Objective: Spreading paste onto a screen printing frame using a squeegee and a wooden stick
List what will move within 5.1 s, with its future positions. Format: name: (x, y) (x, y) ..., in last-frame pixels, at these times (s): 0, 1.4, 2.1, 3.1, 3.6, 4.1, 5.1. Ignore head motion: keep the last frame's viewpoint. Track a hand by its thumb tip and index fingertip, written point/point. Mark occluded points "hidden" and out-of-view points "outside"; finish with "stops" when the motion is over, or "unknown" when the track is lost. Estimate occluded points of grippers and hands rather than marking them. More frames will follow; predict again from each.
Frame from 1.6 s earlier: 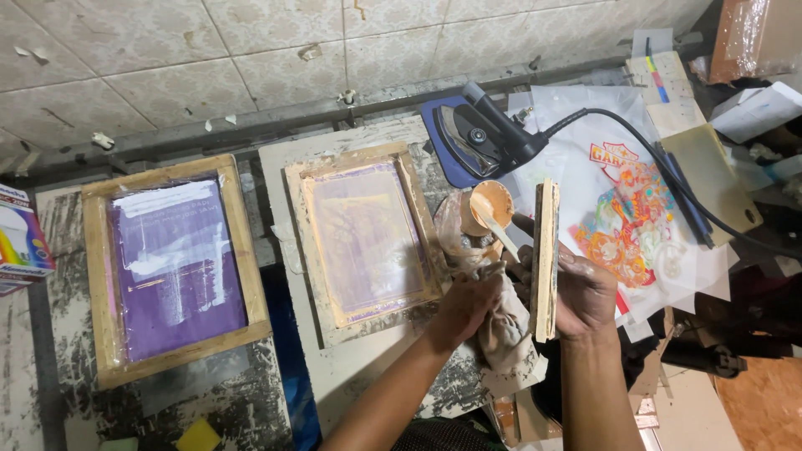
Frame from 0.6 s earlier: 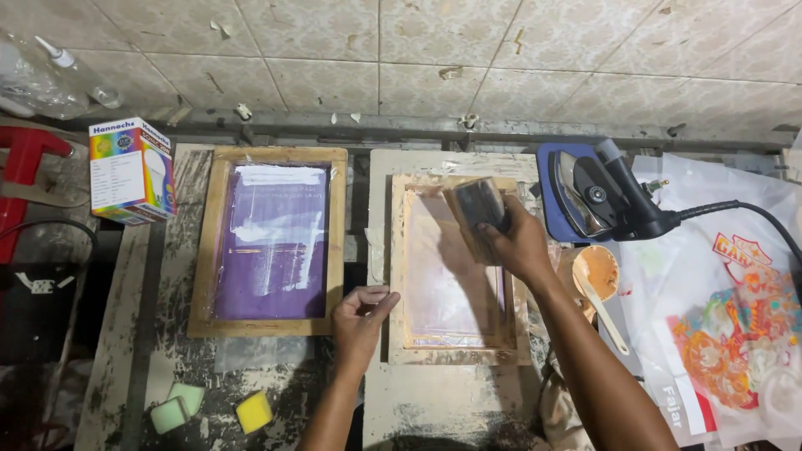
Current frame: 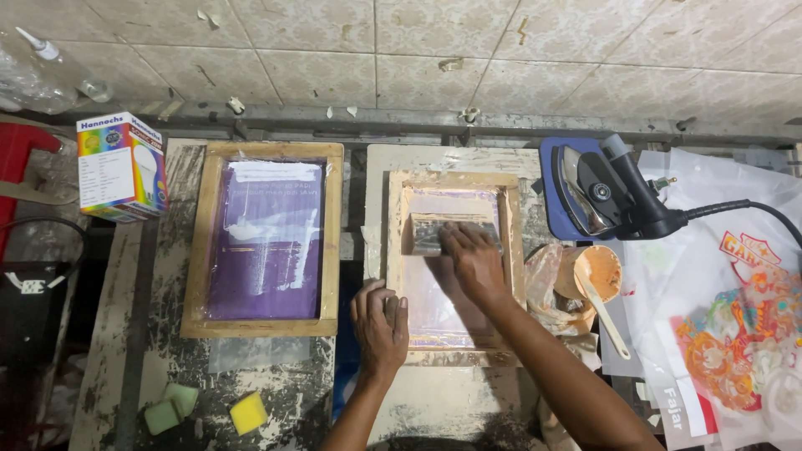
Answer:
squeegee with metal handle: (449, 234) (448, 281) (442, 287) (439, 249) (444, 242) (444, 246) (445, 236)
right hand: (448, 243)/(444, 232) (457, 279)/(446, 268) (462, 282)/(456, 284) (448, 246)/(438, 250) (466, 240)/(447, 234) (468, 237)/(451, 239) (453, 238)/(445, 240)

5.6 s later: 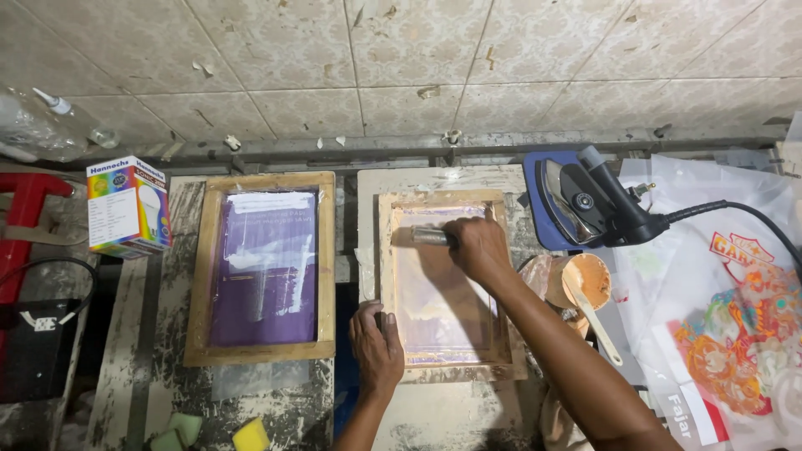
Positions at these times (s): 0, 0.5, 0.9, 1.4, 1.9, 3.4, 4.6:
squeegee with metal handle: (439, 236) (439, 309) (451, 283) (447, 213) (445, 214) (453, 317) (435, 248)
right hand: (460, 232)/(446, 238) (440, 311)/(438, 300) (468, 300)/(459, 293) (460, 221)/(463, 218) (460, 218)/(458, 219) (470, 340)/(470, 327) (455, 264)/(446, 250)

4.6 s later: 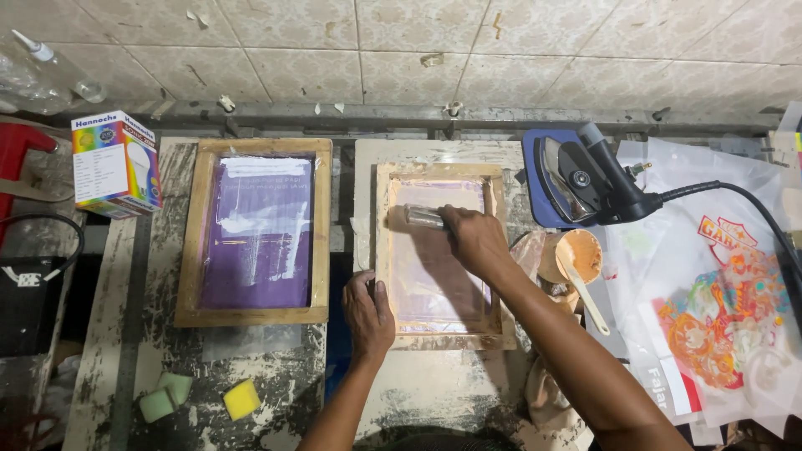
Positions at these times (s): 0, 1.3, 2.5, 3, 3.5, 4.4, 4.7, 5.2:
squeegee with metal handle: (432, 218) (434, 245) (432, 274) (437, 265) (434, 229) (433, 263) (424, 208) (435, 273)
right hand: (451, 235)/(443, 221) (451, 251)/(445, 247) (454, 276)/(442, 272) (449, 266)/(438, 257) (450, 229)/(434, 224) (454, 256)/(436, 252) (445, 206)/(434, 209) (453, 280)/(451, 281)

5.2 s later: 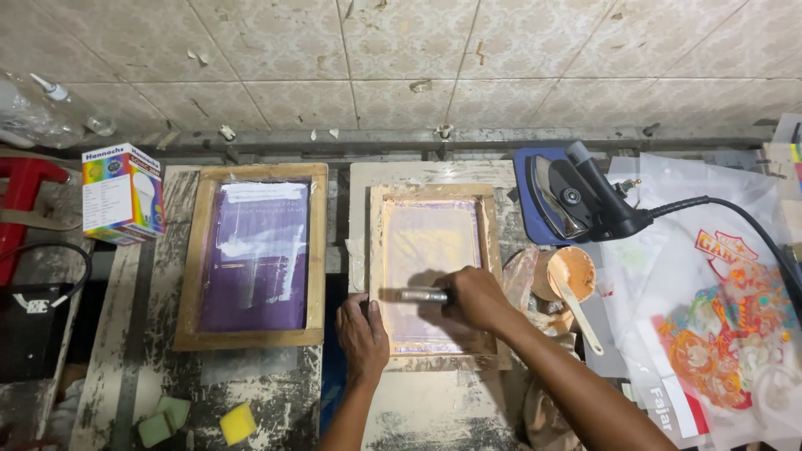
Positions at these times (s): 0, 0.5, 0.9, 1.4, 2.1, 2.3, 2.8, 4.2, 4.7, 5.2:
squeegee with metal handle: (427, 296) (430, 294) (424, 225) (421, 317) (423, 251) (424, 228) (432, 303) (426, 319) (428, 281) (425, 229)
right hand: (446, 303)/(444, 303) (444, 300)/(425, 285) (439, 227)/(426, 220) (435, 318)/(432, 313) (444, 244)/(433, 246) (447, 228)/(438, 231) (452, 305)/(451, 309) (442, 315)/(441, 319) (434, 288)/(424, 271) (446, 233)/(434, 233)

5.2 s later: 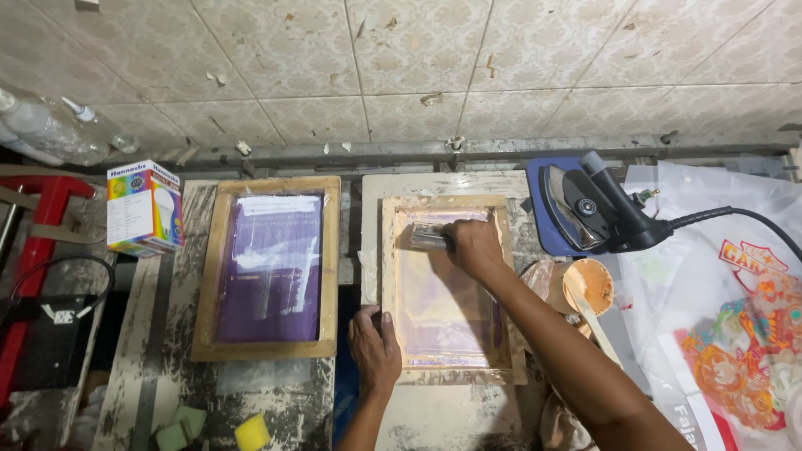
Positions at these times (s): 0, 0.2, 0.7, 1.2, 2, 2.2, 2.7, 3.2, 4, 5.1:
squeegee with metal handle: (437, 236) (438, 289) (440, 250) (441, 235) (437, 318) (438, 252) (439, 237) (440, 312) (441, 288) (466, 280)
right hand: (458, 240)/(446, 239) (452, 284)/(446, 285) (451, 255)/(443, 251) (462, 235)/(451, 241) (449, 316)/(453, 317) (450, 253)/(440, 246) (460, 232)/(449, 238) (456, 315)/(449, 311) (460, 284)/(445, 276) (472, 288)/(485, 253)

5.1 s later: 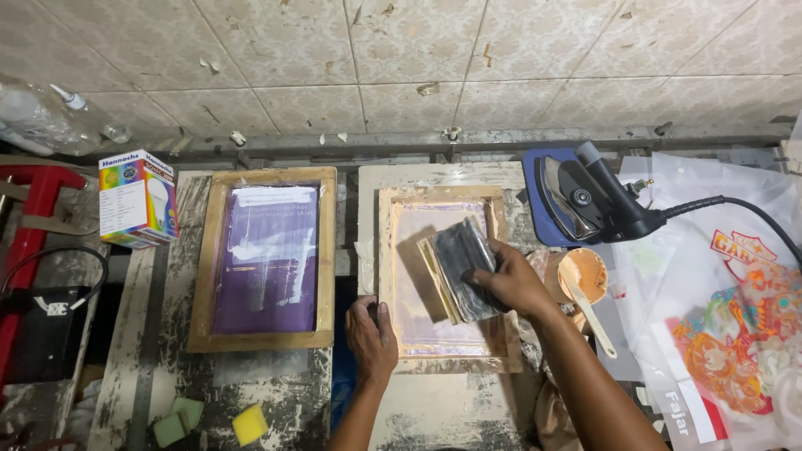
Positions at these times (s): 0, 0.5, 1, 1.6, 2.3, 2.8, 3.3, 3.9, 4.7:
squeegee with metal handle: (462, 271) (473, 276) (427, 314) (417, 315) (409, 310) (411, 305) stops
cream spoon-shaped stick: (588, 311) (588, 311) (588, 311) (583, 301) (523, 376) (524, 368) (523, 364) (519, 363) (519, 354)
left hand: (381, 306)/(375, 301) (446, 349)/(439, 341) (394, 317)/(400, 305) (380, 304)/(371, 304) (375, 287)/(372, 277) (378, 280)/(368, 268) (379, 281)/(365, 270) stops
right hand: (468, 278)/(481, 244) (491, 277)/(485, 272) (462, 416)/(454, 374) (594, 336)/(603, 311) (583, 392)/(563, 377) (573, 378)/(555, 377) (571, 371)/(552, 367) (563, 368)/(547, 369) (564, 362)/(547, 357)

